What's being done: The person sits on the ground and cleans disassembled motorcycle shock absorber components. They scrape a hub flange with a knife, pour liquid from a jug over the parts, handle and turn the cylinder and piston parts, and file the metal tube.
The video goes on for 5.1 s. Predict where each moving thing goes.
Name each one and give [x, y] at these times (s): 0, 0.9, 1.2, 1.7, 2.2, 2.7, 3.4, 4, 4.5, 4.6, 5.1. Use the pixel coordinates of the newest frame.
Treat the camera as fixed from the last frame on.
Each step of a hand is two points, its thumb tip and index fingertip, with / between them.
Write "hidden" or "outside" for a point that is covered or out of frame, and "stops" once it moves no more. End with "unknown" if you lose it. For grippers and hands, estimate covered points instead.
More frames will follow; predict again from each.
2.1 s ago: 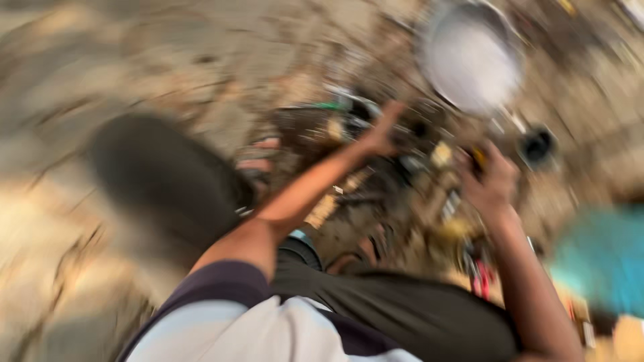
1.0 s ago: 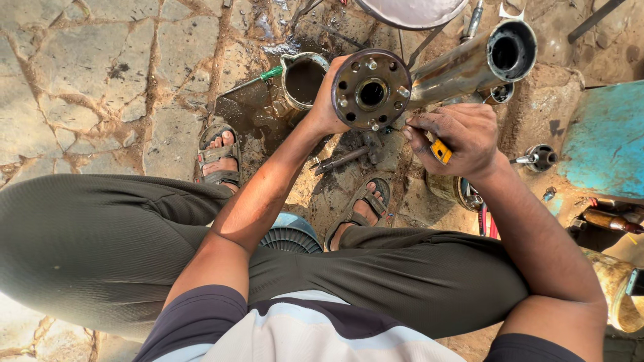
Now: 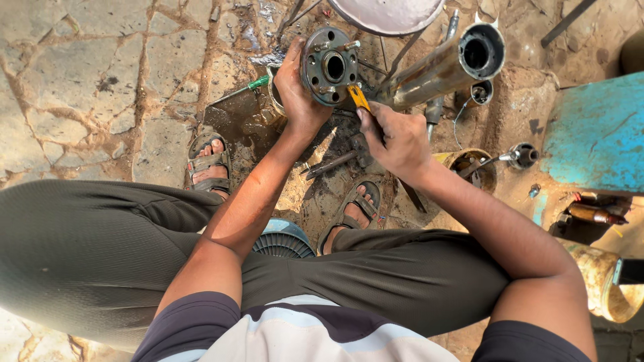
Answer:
round metal flange with studs: [331, 67] outside outside outside outside outside [486, 66] [545, 54] hidden hidden hidden
yellow utility knife: [359, 100] [468, 27] [496, 3] outside outside outside outside [554, 53] [576, 58] [603, 59] outside
long flat metal file: [412, 194] hidden hidden [562, 107] [585, 88] hidden hidden [606, 89] hidden hidden hidden
black perforated disc with hub: hidden hidden hidden hidden hidden hidden hidden hidden [473, 87] [490, 89] [595, 132]
left hand: [343, 73]/[327, 47] [435, 1]/outside outside outside outside outside [495, 72]/[472, 63] [552, 56]/[541, 44] [584, 53]/[575, 46] [609, 56]/[595, 53] [588, 65]/[577, 66]
right hand: [358, 119]/[360, 115] [460, 50]/[462, 45] [477, 35]/[478, 32] [500, 20]/[505, 11] [518, 3]/outside [503, 28]/[507, 14] outside [552, 72]/[552, 55] [563, 65]/[568, 51] [590, 66]/[596, 50] outside

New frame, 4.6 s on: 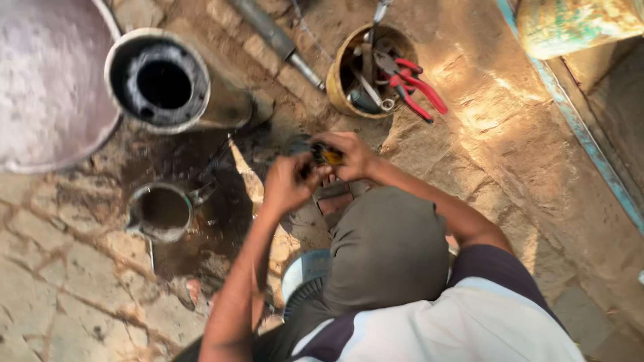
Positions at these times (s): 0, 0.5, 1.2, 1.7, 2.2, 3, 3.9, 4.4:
round metal flange with studs: hidden hidden hidden hidden hidden [256, 296] [231, 263] [221, 255]
yellow utility knife: [331, 157] outside outside [402, 9] [413, 27] hidden [378, 285] hidden
long flat metal file: hidden hidden [496, 43] [459, 70] [477, 91] hidden hidden hidden
black perforated disc with hub: [300, 149] outside [436, 226] stops
cup-shaped metal bearing housing: outside outside outside outside [416, 9] hidden hidden hidden
left hand: [328, 173]/[312, 175] [330, 152]/[322, 162] [327, 158]/[319, 165] [293, 194]/[286, 197] [300, 236]/[292, 236] [242, 296]/[237, 280] [245, 263]/[217, 261] [191, 276]/[201, 262]
right hand: [329, 171]/[315, 143] [490, 4]/outside outside [397, 21]/[414, 13] [425, 46]/[431, 36] [334, 225]/[338, 221] [304, 272]/[303, 256] [239, 245]/[233, 242]

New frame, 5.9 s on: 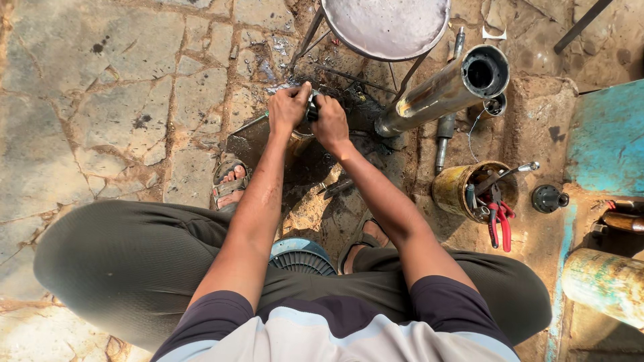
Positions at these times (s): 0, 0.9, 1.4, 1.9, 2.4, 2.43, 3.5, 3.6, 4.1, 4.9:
round metal flange with studs: [311, 107] [287, 110] [292, 108] [296, 102] [290, 97] [290, 97] [296, 91] [295, 89] [286, 83] [288, 87]
left hand: [307, 84]/[304, 93] [269, 93]/[276, 119] [274, 94]/[285, 116] [276, 90]/[294, 94] [267, 81]/[282, 78] [267, 81]/[281, 77] [269, 83]/[282, 69] [269, 80]/[283, 68] [256, 76]/[281, 66] [261, 76]/[288, 63]
right hand: [318, 115]/[317, 99] [302, 125]/[305, 120] [306, 101]/[307, 99] [301, 137]/[291, 117] [295, 142]/[279, 119] [295, 140]/[280, 120] [317, 103]/[319, 105] [339, 93]/[335, 95] [326, 117]/[316, 74] [292, 126]/[294, 108]

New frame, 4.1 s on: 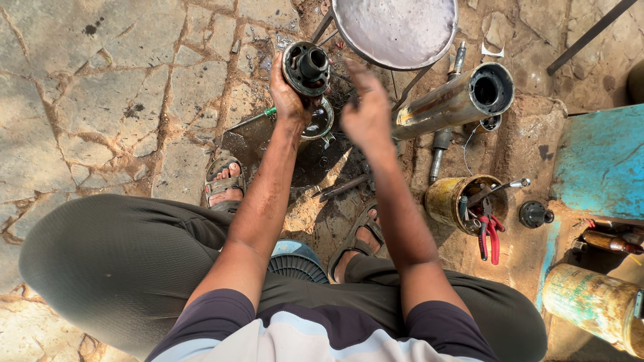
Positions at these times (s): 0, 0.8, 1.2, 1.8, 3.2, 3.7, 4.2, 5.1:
round metal flange with studs: [307, 67] [312, 71] [320, 68] [301, 66] [300, 96] [293, 105] [298, 107] [330, 113]
left hand: [275, 57]/[303, 48] [282, 57]/[312, 45] [288, 53]/[326, 39] [267, 55]/[314, 37] [272, 84]/[307, 59] [277, 96]/[306, 74] [282, 85]/[312, 76] [312, 77]/[333, 80]
right hand: [352, 106]/[346, 57] [314, 114]/[318, 94] [307, 100]/[311, 91] [375, 83]/[366, 80] [323, 109]/[330, 102] [312, 125]/[318, 118] [335, 117]/[338, 113] [343, 138]/[334, 86]

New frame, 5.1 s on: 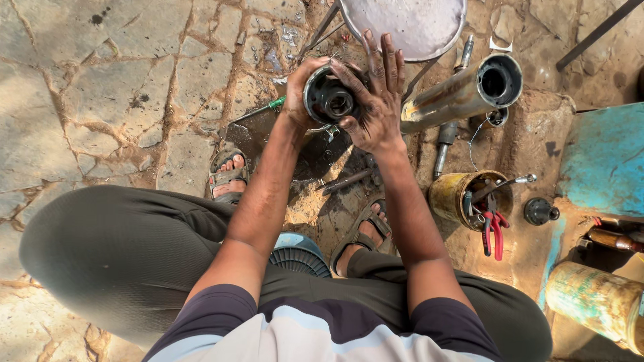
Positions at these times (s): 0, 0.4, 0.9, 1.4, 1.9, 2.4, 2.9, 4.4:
round metal flange with studs: [333, 96] [316, 95] [310, 86] [297, 99] [306, 104] [322, 94] [302, 85] [307, 97]
left hand: [314, 57]/[337, 60] [302, 56]/[334, 62] [301, 55]/[319, 63] [278, 77]/[282, 100] [299, 84]/[313, 93] [326, 82]/[313, 82] [283, 65]/[299, 71] [295, 79]/[308, 81]
right hand: [346, 121]/[337, 64] [336, 125]/[326, 76] [356, 79]/[359, 75] [304, 110]/[309, 102] [306, 101]/[301, 82] [333, 79]/[330, 80] [309, 115]/[306, 93] [311, 110]/[317, 96]

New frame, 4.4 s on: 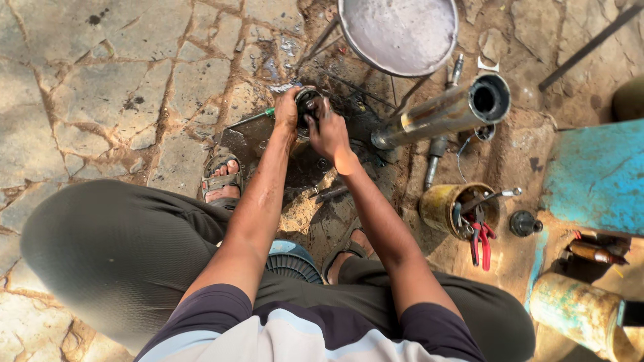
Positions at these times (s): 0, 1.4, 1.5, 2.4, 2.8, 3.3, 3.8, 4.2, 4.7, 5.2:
cup-shaped metal bearing housing: hidden [330, 97] [326, 96] [317, 104] [327, 86] [332, 81] [333, 86] [321, 99] [323, 108] [334, 114]
left hand: [295, 86]/[307, 89] [311, 83]/[325, 90] [310, 83]/[326, 93] [297, 79]/[298, 82] [306, 72]/[319, 93] [320, 71]/[328, 67] [323, 76]/[330, 72] [316, 76]/[312, 93] [309, 84]/[304, 104] [322, 91]/[319, 108]
right hand: [311, 118]/[317, 103] [339, 96]/[334, 93] [334, 100]/[330, 96] [341, 102]/[341, 96] [323, 123]/[343, 98] [333, 122]/[341, 97] [334, 124]/[344, 103] [330, 116]/[326, 108] [331, 104]/[330, 98] [342, 109]/[343, 98]

